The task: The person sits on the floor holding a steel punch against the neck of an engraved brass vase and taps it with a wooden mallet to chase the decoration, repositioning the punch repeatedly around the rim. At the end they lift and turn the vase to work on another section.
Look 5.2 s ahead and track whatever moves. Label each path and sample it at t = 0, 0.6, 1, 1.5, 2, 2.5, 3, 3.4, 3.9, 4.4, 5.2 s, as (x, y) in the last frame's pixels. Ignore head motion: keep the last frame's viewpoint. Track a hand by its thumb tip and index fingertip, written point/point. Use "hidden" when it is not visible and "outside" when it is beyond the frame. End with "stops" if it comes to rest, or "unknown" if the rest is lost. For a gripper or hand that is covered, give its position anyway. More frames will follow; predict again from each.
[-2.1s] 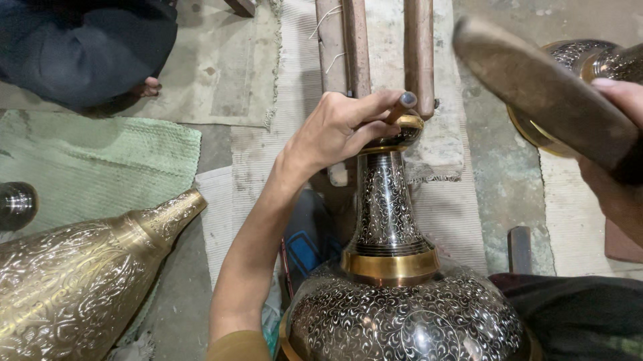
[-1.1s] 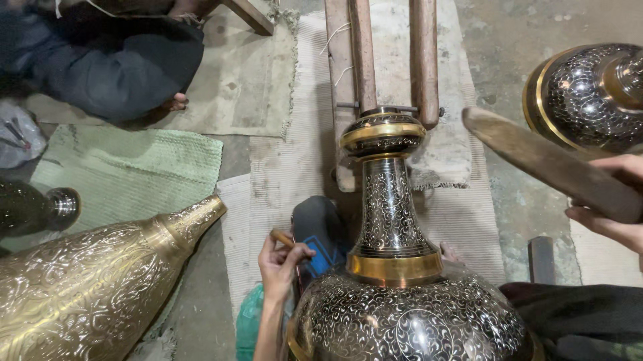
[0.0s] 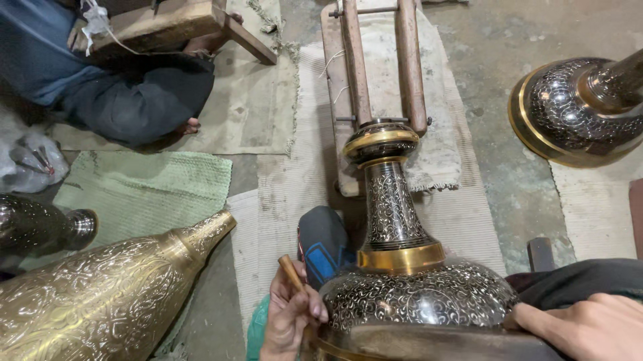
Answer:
flat wooden mallet: (457, 345) (442, 359) (487, 336) (603, 103) (457, 184) (492, 155) (474, 164) (482, 158) (474, 163) (480, 155) (474, 159)
brown steel-tipped punch: (293, 276) (300, 265) (280, 287) (340, 170) (414, 141) (408, 144) (408, 144) (411, 140) (408, 142) (412, 134) (408, 140)
left hand: (302, 293)/(300, 269) (300, 261)/(302, 247) (283, 298)/(284, 278) (357, 183)/(352, 161) (411, 155)/(419, 127) (405, 156)/(409, 134) stops
right hand: (541, 351)/(509, 326) outside/(533, 353) (529, 325)/(525, 311) (540, 209)/(549, 204) (489, 216)/(487, 184) (512, 183)/(525, 149) (510, 191)/(515, 149) (510, 188)/(516, 148) (512, 191)/(516, 151) (519, 191)/(514, 153) (510, 183)/(515, 141)

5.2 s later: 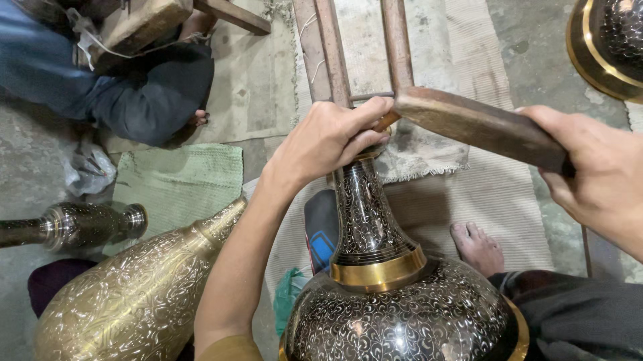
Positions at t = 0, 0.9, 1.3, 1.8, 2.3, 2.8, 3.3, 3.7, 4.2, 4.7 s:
flat wooden mallet: (482, 127) (518, 108) (572, 97) (612, 70) (492, 117) (532, 90) (514, 109) (537, 89) (506, 104) (502, 109)
brown steel-tipped punch: (387, 119) (394, 114) (389, 108) (377, 119) (379, 120) (385, 115) (383, 106) (367, 115) (376, 113) (376, 114)
left hand: (385, 136)/(386, 109) (390, 135)/(397, 103) (386, 131)/(390, 94) (376, 135)/(376, 107) (378, 135)/(378, 102) (382, 136)/(381, 106) (383, 129)/(383, 91) (374, 134)/(374, 97) stops
right hand: (532, 155)/(537, 99) (539, 165)/(527, 118) (542, 144)/(549, 119) (556, 142)/(563, 96) (559, 141)/(543, 86) (560, 148)/(532, 98) (571, 140)/(555, 90) (577, 136)/(559, 74) (572, 142)/(555, 74) (578, 136)/(552, 74)

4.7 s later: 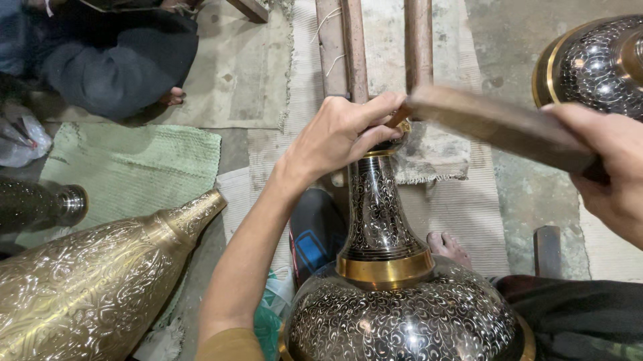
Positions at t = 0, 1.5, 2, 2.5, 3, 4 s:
flat wooden mallet: (507, 128) (520, 108) (547, 101) (519, 118) (516, 122) (490, 119)
brown steel-tipped punch: (399, 115) (387, 116) (390, 115) (391, 117) (391, 117) (376, 124)
left hand: (398, 133)/(404, 96) (391, 133)/(394, 98) (390, 133)/(396, 99) (392, 133)/(399, 100) (392, 132)/(397, 93) (383, 134)/(378, 103)
right hand: (568, 160)/(559, 103) (561, 146)/(559, 89) (560, 143)/(554, 95) (574, 149)/(559, 99) (566, 137)/(569, 85) (567, 143)/(538, 83)

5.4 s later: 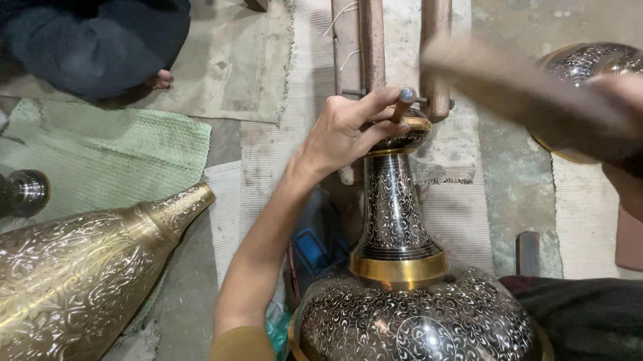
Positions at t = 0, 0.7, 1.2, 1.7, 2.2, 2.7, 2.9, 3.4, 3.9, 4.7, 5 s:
flat wooden mallet: (532, 98) (508, 119) (541, 87) (518, 114) (602, 37) (507, 193) (463, 278) (468, 283) (460, 228) (548, 82) (606, 142)
brown steel-tipped punch: (401, 107) (390, 122) (395, 117) (394, 120) (395, 107) (288, 164) (293, 247) (253, 275) (257, 288) (445, 121) (441, 122)
large black engraved brass vase: (399, 274) (399, 274) (399, 274) (399, 274) (399, 274) (399, 274) (391, 262) (396, 263) (400, 267) stops
left hand: (400, 126)/(408, 89) (393, 134)/(398, 100) (394, 135)/(405, 93) (394, 134)/(407, 96) (397, 128)/(404, 87) (311, 175)/(299, 163) (307, 242)/(298, 232) (259, 286)/(258, 260) (276, 304)/(272, 280) (437, 137)/(455, 107) (433, 139)/(441, 112)
right hand: (563, 160)/(562, 108) (549, 154)/(548, 102) (548, 152)/(548, 100) (545, 153)/(545, 102) (539, 160)/(541, 110) (539, 234)/(520, 196) (532, 302)/(497, 271) (534, 306)/(482, 258) (495, 263)/(470, 233) (498, 153)/(510, 144) (539, 171)/(558, 169)

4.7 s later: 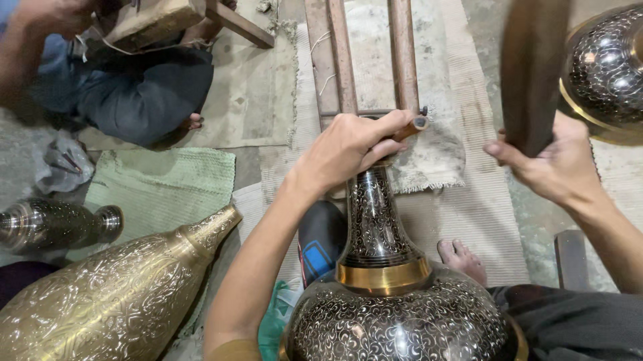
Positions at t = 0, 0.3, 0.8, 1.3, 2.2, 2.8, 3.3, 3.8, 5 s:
flat wooden mallet: (532, 70) (624, 122) (504, 147) (524, 137) (525, 129) (507, 138) (543, 110) (512, 134) (528, 104)
brown steel-tipped punch: (407, 130) (406, 132) (402, 131) (409, 124) (402, 122) (388, 130) (396, 123) (394, 123) (384, 125)
left hand: (403, 147)/(413, 117) (402, 148)/(404, 122) (403, 146)/(403, 121) (403, 144)/(410, 118) (398, 142)/(401, 110) (392, 145)/(393, 113) (392, 143)/(398, 111) (394, 141)/(398, 107) (385, 143)/(384, 115)
right hand: (491, 151)/(505, 139) (549, 164)/(572, 158) (558, 179)/(569, 145) (551, 185)/(560, 157) (575, 180)/(584, 156) (574, 178)/(572, 137) (574, 178)/(568, 139) (574, 174)/(572, 144) (580, 171)/(572, 125)

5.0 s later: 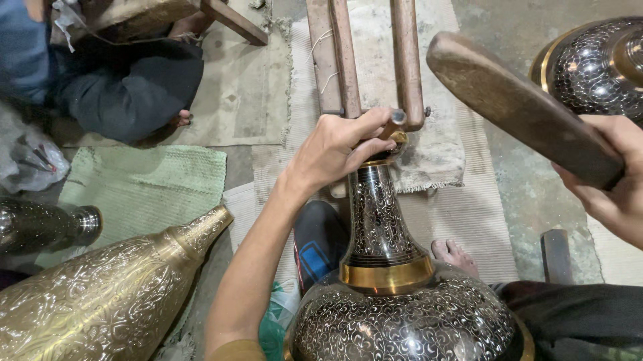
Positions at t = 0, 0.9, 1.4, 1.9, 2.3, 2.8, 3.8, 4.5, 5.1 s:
flat wooden mallet: (525, 108) (507, 131) (532, 112) (517, 120) (530, 109) (515, 129) (504, 121) (518, 116) (580, 63)
brown steel-tipped punch: (391, 125) (389, 126) (376, 129) (381, 127) (384, 125) (380, 131) (372, 134) (376, 127) (372, 120)
left hand: (391, 144)/(391, 115) (392, 140)/(398, 104) (380, 145)/(381, 112) (383, 144)/(381, 122) (383, 143)/(384, 118) (385, 142)/(389, 113) (376, 144)/(375, 117) (378, 144)/(381, 110) (379, 138)/(374, 101)
right hand: (573, 174)/(567, 129) (578, 170)/(568, 134) (591, 168)/(585, 124) (579, 162)/(578, 115) (579, 163)/(576, 115) (586, 157)/(584, 126) (592, 154)/(580, 109) (603, 158)/(586, 123) (595, 152)/(587, 117)

